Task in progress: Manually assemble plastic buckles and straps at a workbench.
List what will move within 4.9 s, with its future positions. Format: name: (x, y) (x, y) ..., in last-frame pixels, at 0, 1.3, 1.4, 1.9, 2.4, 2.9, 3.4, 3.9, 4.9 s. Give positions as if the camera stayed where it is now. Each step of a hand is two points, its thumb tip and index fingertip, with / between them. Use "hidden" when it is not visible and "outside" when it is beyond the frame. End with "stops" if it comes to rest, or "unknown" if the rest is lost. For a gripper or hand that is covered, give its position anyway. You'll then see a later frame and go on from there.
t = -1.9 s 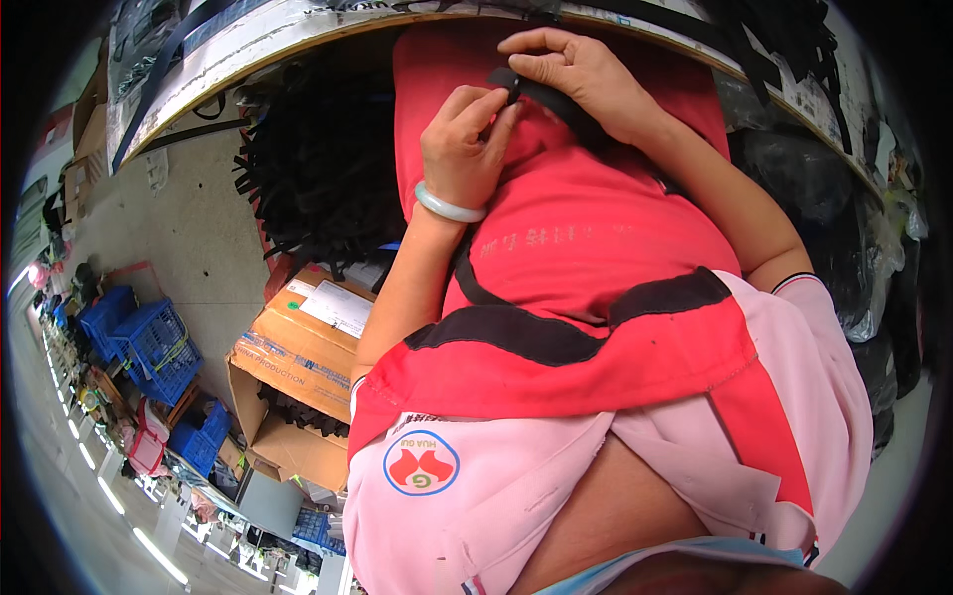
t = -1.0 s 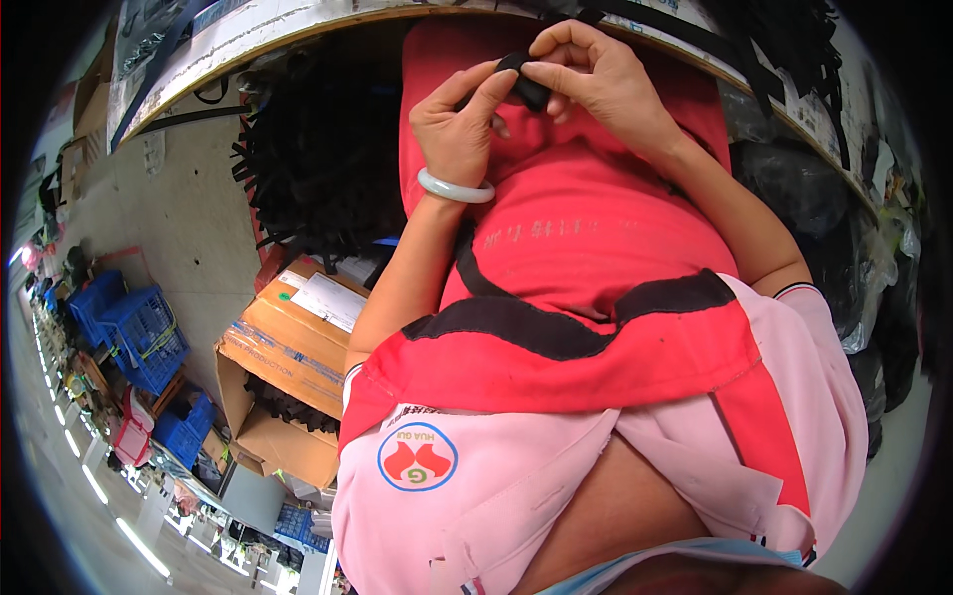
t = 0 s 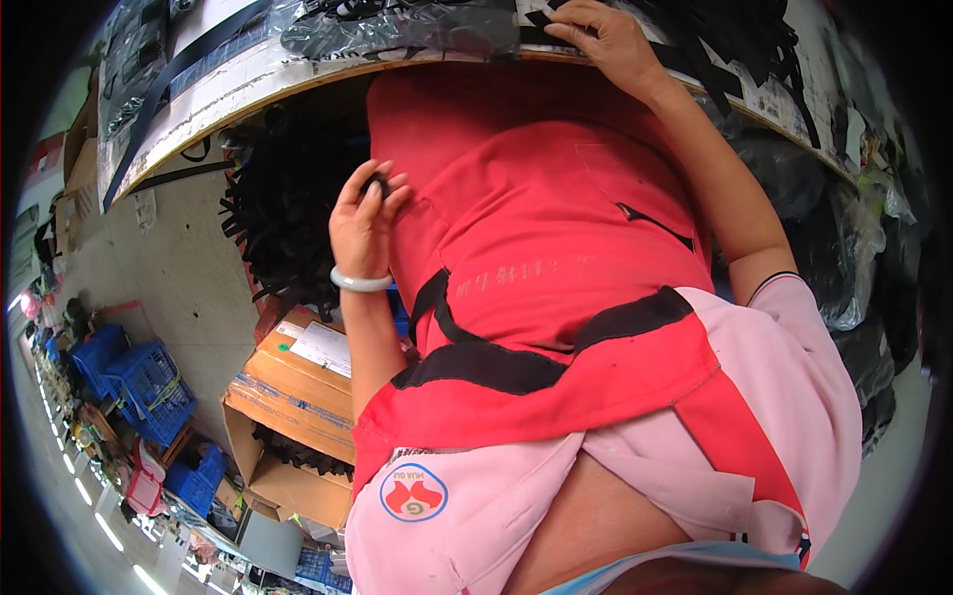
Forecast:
black webbing strap: (542, 19) (525, 157) (506, 138) (491, 139) (395, 184) hidden hidden hidden hidden
black plastic buckle: (375, 186) (463, 123) (461, 117) (468, 114) (370, 223) hidden hidden hidden hidden
left hand: (375, 187)/(374, 163) (433, 133)/(454, 123) (445, 129)/(461, 119) (466, 132)/(461, 112) (354, 230)/(360, 218) (379, 67)/(366, 38) outside outside outside
right hand: (555, 33)/(552, 20) (476, 118)/(470, 115) (477, 125)/(473, 112) (484, 117)/(490, 114) (484, 68)/(484, 77) (493, 154)/(491, 151) (509, 152)/(503, 148) (508, 143)/(502, 139) (513, 116)/(508, 115)

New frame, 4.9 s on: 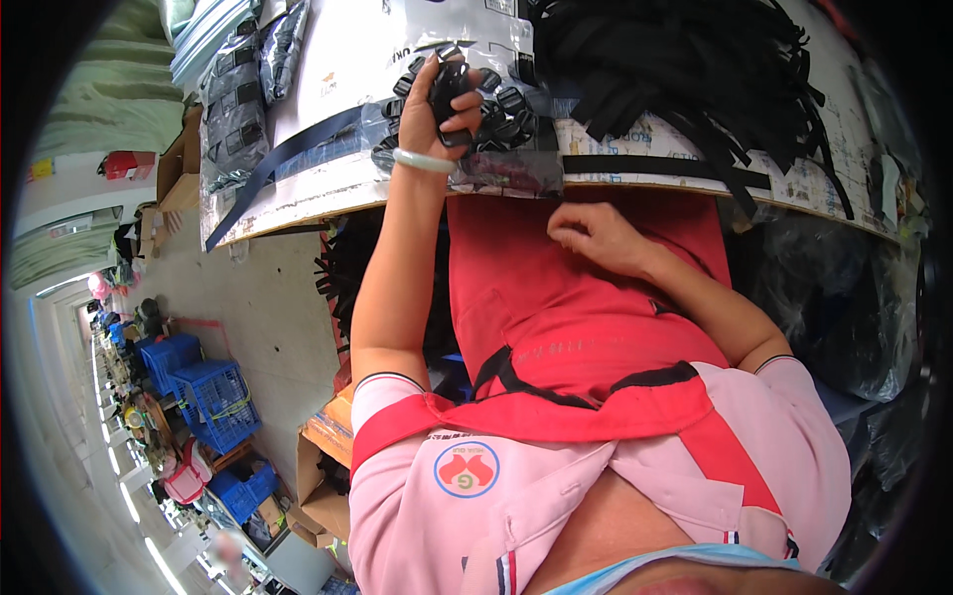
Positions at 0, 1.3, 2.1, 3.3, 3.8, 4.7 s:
black webbing strap: (663, 167) (675, 165) (598, 242) (565, 247) (540, 267) hidden
black plastic buckle: hidden (531, 225) (541, 223) (542, 224) (528, 251) hidden
handful of black plastic buckles: (450, 98) (526, 270) (537, 275) (528, 282) (503, 306) (493, 317)
left hand: (425, 62)/(458, 60) (517, 234)/(537, 239) (548, 236)/(546, 222) (537, 235)/(538, 223) (518, 265)/(519, 250) (499, 279)/(502, 260)
right hand: (559, 236)/(556, 234) (583, 179)/(584, 153) (573, 219)/(572, 236) (563, 248)/(578, 259) (539, 236)/(547, 249) (493, 272)/(493, 272)

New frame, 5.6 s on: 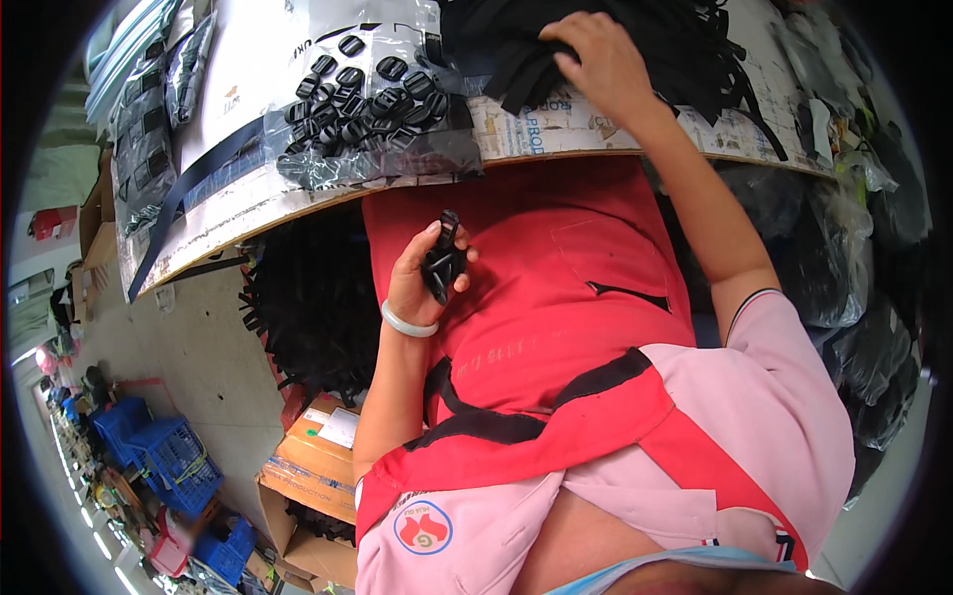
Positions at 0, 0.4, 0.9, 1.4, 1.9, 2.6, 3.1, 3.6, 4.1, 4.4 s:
handful of black plastic buckles: (441, 268) (448, 274) (459, 262) (466, 264) (466, 275) (455, 274) (449, 287) (449, 286) (446, 274) (445, 299)
black webbing strap: hidden hidden (517, 119) (512, 124) (534, 252) (498, 258) (496, 259) (493, 264) (496, 260) (489, 269)
black plastic buckle: (448, 222) (457, 229) (461, 210) (467, 211) (461, 208) (459, 209) (461, 219) (449, 222) (462, 226) (464, 247)
left hand: (432, 223)/(455, 229) (441, 232)/(460, 232) (448, 219)/(466, 225) (469, 222)/(478, 214) (469, 225)/(467, 210) (455, 221)/(463, 213) (458, 234)/(454, 219) (448, 233)/(443, 216) (460, 239)/(456, 225) (454, 261)/(454, 248)
right hand: (558, 52)/(551, 35) (547, 126)/(537, 113) (530, 124)/(528, 102) (517, 132)/(507, 121) (482, 210)/(486, 222) (487, 216)/(475, 207) (476, 205)/(476, 199) (490, 241)/(472, 236) (489, 243)/(503, 249) (471, 233)/(478, 246)

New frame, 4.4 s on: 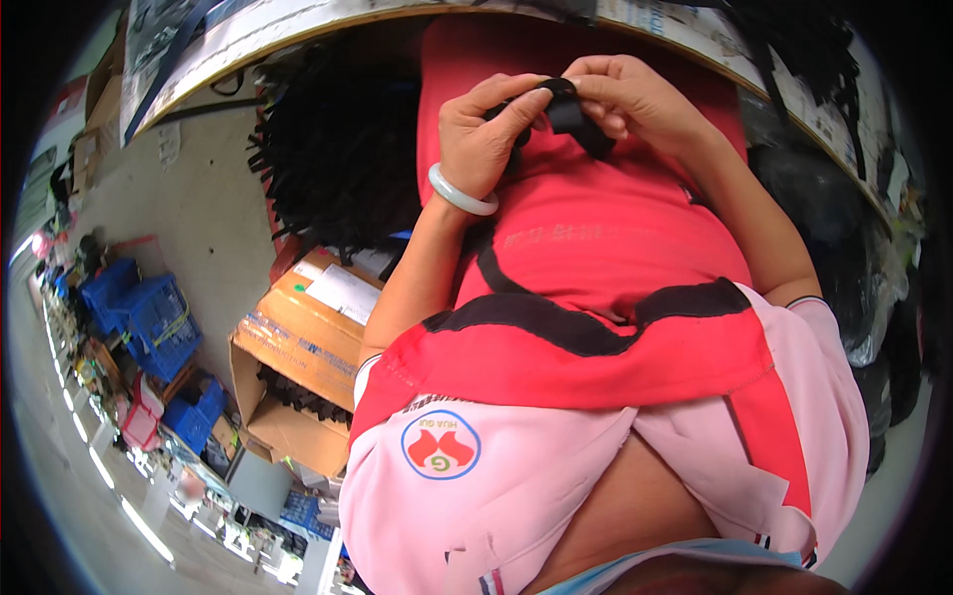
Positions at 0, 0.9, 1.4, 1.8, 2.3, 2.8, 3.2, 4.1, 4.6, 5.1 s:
handful of black plastic buckles: (515, 140) (485, 149) (528, 141) (524, 121) (519, 94) (525, 119) (522, 122) (378, 141) (475, 128) (504, 109)
black webbing strap: hidden hidden hidden (623, 108) (607, 117) (580, 67) (568, 78) hidden hidden hidden
black plastic buckle: hidden (521, 100) (559, 99) (540, 56) (548, 53) (548, 50) (555, 54) hidden hidden hidden
black plastic buckle: hidden hidden hidden hidden hidden hidden hidden hidden (486, 91) (538, 88)
left hand: (540, 100)/(544, 87) (489, 92)/(511, 89) (543, 98)/(554, 123) (542, 72)/(550, 70) (547, 72)/(543, 53) (541, 60)/(547, 57) (546, 70)/(549, 56) (352, 125)/(370, 92) (470, 97)/(481, 77) (516, 80)/(518, 75)
right hand: (569, 77)/(568, 96) (536, 94)/(542, 106) (630, 17)/(630, 2) (603, 76)/(593, 85) (577, 48)/(561, 58) (593, 64)/(592, 60) (577, 53)/(588, 75) outside outside outside

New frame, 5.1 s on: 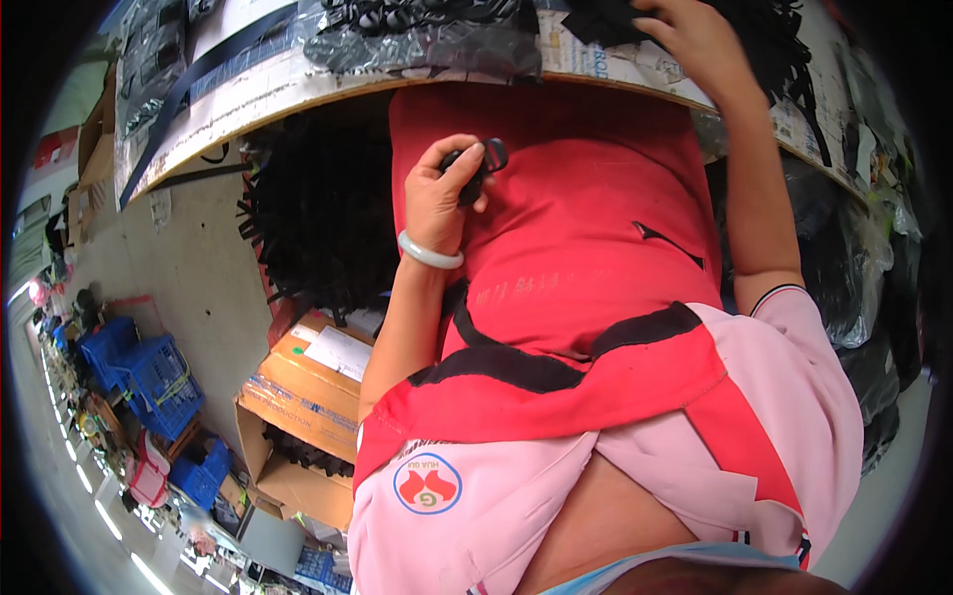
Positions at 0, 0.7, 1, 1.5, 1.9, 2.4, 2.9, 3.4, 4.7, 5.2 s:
handful of black plastic buckles: (466, 178) (500, 192) (489, 176) (467, 162) (480, 168) (472, 187) (486, 189) (489, 188) (420, 238) (463, 219)
black webbing strap: hidden (556, 151) (588, 167) (551, 160) (545, 150) (554, 157) (552, 165) (528, 158) hidden hidden
black plastic buckle: (494, 153) (510, 138) (484, 122) (488, 128) (500, 135) (502, 135) (494, 130) (503, 129) hidden hidden
left hand: (473, 149)/(475, 143) (511, 147)/(516, 124) (499, 137)/(499, 133) (489, 146)/(484, 134) (504, 152)/(498, 142) (475, 143)/(486, 137) (481, 143)/(501, 143) (496, 143)/(496, 134) (407, 198)/(412, 191) (474, 182)/(482, 177)
right hand: (646, 24)/(646, 8) (533, 119)/(516, 138) (546, 104)/(537, 114) (524, 133)/(521, 150) (506, 115)/(496, 107) (512, 124)/(504, 124) (516, 135)/(506, 128) (523, 139)/(530, 126) (440, 221)/(444, 222) (486, 161)/(488, 169)

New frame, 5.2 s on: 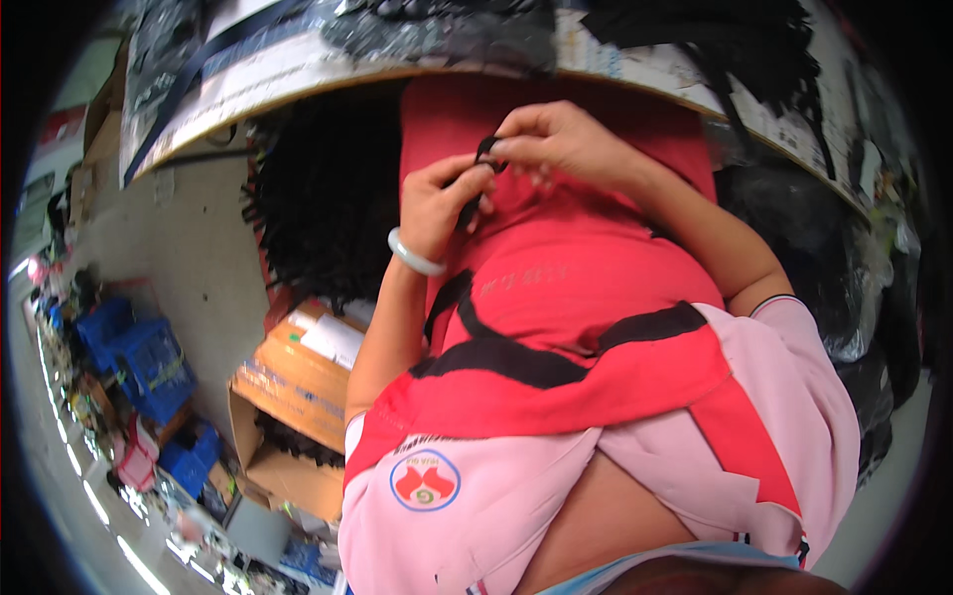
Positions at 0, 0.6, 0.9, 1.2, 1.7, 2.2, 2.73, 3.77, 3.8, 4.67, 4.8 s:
handful of black plastic buckles: (471, 207) (489, 160) (482, 150) (488, 155) (499, 157) (489, 166) (515, 162) (517, 170) (518, 170) (301, 273) (322, 238)
black webbing strap: hidden (627, 55) (691, 87) (576, 159) (580, 160) (574, 160) (575, 147) (546, 140) (548, 138) (356, 176) hidden
black plastic buckle: (488, 150) (485, 136) (508, 135) (518, 129) (526, 125) (527, 131) (549, 128) (539, 121) (541, 119) hidden hidden
left hand: (484, 170)/(492, 166) (482, 145)/(490, 136) (515, 144)/(510, 133) (523, 138)/(522, 130) (526, 143)/(521, 126) (518, 150)/(517, 131) (543, 149)/(541, 132) (532, 129)/(534, 117) (533, 130)/(536, 117) (288, 249)/(290, 238) (312, 236)/(313, 217)
right hand: (498, 149)/(499, 158) (633, 84)/(637, 52) (596, 112)/(586, 94) (540, 133)/(535, 132) (540, 119)/(541, 130) (537, 118)/(524, 129) (544, 107)/(546, 117) (558, 118)/(554, 112) (560, 113)/(553, 109) (655, 65)/(651, 57) (608, 84)/(602, 78)

